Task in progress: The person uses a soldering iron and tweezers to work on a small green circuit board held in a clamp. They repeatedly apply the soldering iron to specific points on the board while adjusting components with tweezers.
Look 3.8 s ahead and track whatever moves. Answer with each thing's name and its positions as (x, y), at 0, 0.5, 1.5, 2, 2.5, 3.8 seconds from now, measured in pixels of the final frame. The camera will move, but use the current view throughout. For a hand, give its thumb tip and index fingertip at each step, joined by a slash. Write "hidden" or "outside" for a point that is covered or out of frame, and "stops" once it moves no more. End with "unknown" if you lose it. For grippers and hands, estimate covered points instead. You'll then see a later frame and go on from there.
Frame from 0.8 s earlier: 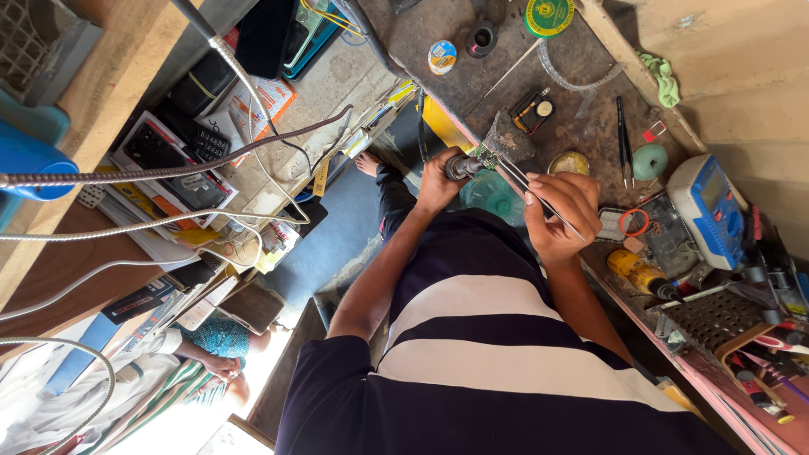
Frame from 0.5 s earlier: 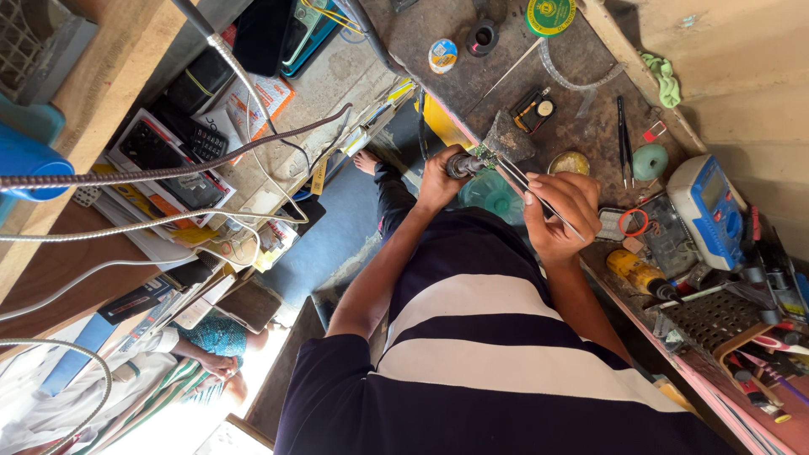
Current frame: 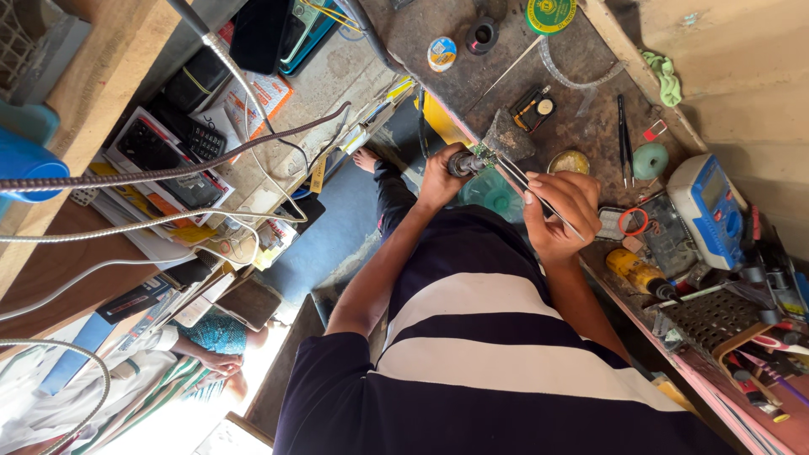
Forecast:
silver metal tweezers: (540, 197) (540, 196) (540, 196) (542, 196) (535, 132) hidden
right hand: (525, 189)/(532, 182) (525, 188)/(532, 182) (525, 188)/(533, 183) (527, 190)/(535, 184) (520, 127)/(527, 116) (507, 242)/(498, 235)

